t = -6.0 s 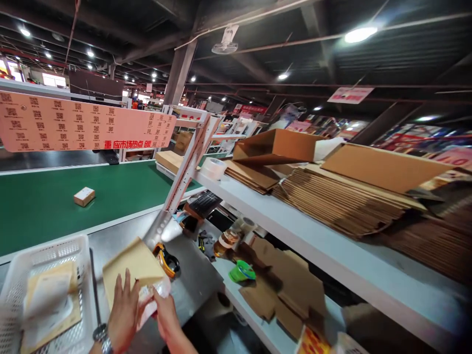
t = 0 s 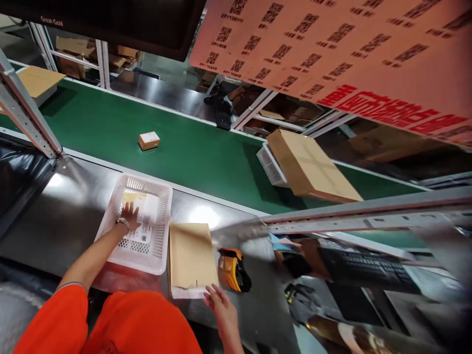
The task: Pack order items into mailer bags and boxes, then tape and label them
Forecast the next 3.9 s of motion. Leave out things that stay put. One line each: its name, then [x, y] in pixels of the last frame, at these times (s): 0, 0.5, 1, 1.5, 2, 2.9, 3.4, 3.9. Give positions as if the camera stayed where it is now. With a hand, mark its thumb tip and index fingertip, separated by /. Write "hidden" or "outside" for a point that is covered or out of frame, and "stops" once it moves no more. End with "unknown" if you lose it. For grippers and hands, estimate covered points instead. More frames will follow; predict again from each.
white packet with tan disc: [139, 218] [141, 250] [137, 248] [140, 245] [132, 249] [152, 263] [158, 259] [165, 246]
white paper label: hidden [143, 222] [140, 224] [141, 226] [154, 235] hidden hidden hidden
left hand: [139, 224]/[139, 208] [137, 246]/[141, 236] [136, 240]/[138, 237] [137, 236]/[138, 233] [123, 249]/[123, 253] [147, 291]/[149, 292] [143, 251]/[138, 239] [161, 251]/[156, 245]
right hand: [207, 286]/[211, 285] [145, 226]/[149, 218] [148, 227]/[150, 211] [152, 229]/[150, 225] [160, 235]/[162, 234] [164, 258]/[157, 253] [180, 257]/[171, 255] [175, 262]/[172, 246]

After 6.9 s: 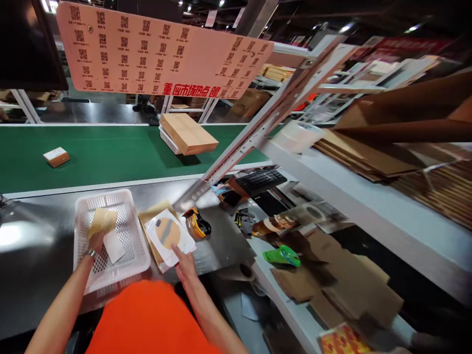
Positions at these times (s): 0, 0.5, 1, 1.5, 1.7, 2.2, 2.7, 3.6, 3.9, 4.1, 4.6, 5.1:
white packet with tan disc: [170, 236] [166, 244] [182, 256] [185, 262] [178, 253] [166, 246] [172, 235] [182, 243] [182, 243] [182, 243] [182, 243] [170, 234]
small yellow branded pouch: [103, 223] [103, 223] [103, 223] [103, 223] [103, 223] [103, 223] [116, 225] [151, 228] [155, 237] [153, 236] [152, 237] [147, 213]
tiny pale sachet: hidden [151, 240] [165, 249] [180, 259] [178, 250] [173, 248] hidden hidden hidden hidden hidden hidden
right hand: [170, 244]/[174, 232] [165, 250]/[164, 236] [181, 256]/[172, 246] [186, 246]/[183, 238] [176, 264]/[174, 233] [170, 259]/[168, 232] [163, 250]/[166, 226] [148, 221]/[146, 222] [156, 225]/[157, 229] [155, 231]/[156, 234] [155, 233]/[154, 233] [166, 252]/[172, 221]

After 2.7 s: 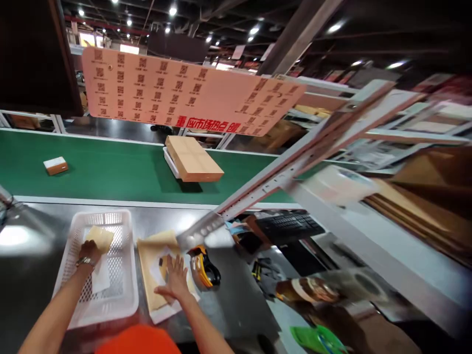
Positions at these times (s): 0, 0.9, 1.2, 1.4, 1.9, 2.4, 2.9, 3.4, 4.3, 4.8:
white packet with tan disc: [168, 273] [174, 296] [174, 296] [174, 296] [174, 296] [167, 271] [167, 271] [169, 270] [180, 285] [192, 304]
small yellow branded pouch: [108, 248] [141, 262] [142, 273] [140, 271] [138, 273] [137, 245] [137, 248] [139, 249] [136, 255] [148, 260]
right hand: [157, 288]/[164, 259] [142, 253]/[140, 253] [150, 260]/[151, 264] [148, 267]/[149, 270] [148, 270]/[148, 267] [160, 291]/[173, 253] [161, 289]/[171, 253] [163, 288]/[170, 254] [173, 290]/[176, 270] [182, 301]/[180, 276]

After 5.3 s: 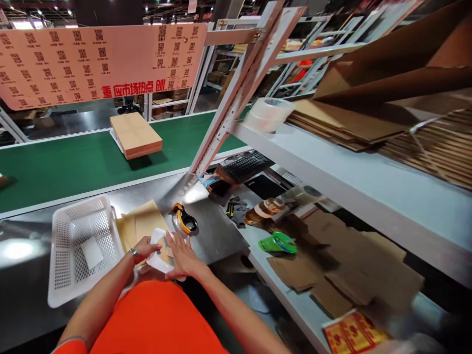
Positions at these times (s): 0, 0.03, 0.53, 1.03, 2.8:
small yellow branded pouch: [130, 233] [129, 233] [128, 230] [124, 230] [151, 229]
left hand: [162, 246]/[158, 248] [163, 247]/[159, 249] [146, 235]/[145, 243] [136, 233]/[136, 236] [172, 257]/[171, 249]
right hand: [165, 276]/[165, 232] [165, 277]/[165, 232] [167, 262]/[165, 239] [164, 257]/[164, 236] [168, 241]/[172, 246]

